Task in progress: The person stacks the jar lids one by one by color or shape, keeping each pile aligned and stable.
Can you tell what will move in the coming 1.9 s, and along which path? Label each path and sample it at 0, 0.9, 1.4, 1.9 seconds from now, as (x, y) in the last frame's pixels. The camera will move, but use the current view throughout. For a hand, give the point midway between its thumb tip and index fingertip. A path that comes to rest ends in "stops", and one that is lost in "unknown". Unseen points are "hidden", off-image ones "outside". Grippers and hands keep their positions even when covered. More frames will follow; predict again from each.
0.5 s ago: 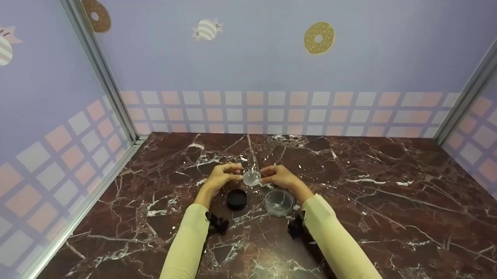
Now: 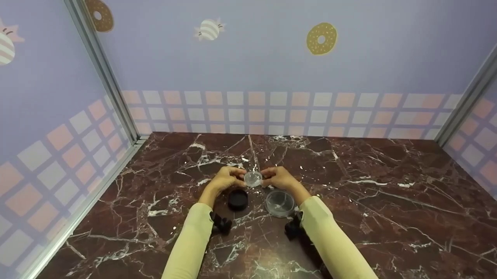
small clear round lid: (253, 179) (253, 173) (257, 159) (271, 152)
left hand: (244, 176) (244, 169) (249, 157) (261, 150)
right hand: (258, 176) (258, 171) (263, 158) (277, 150)

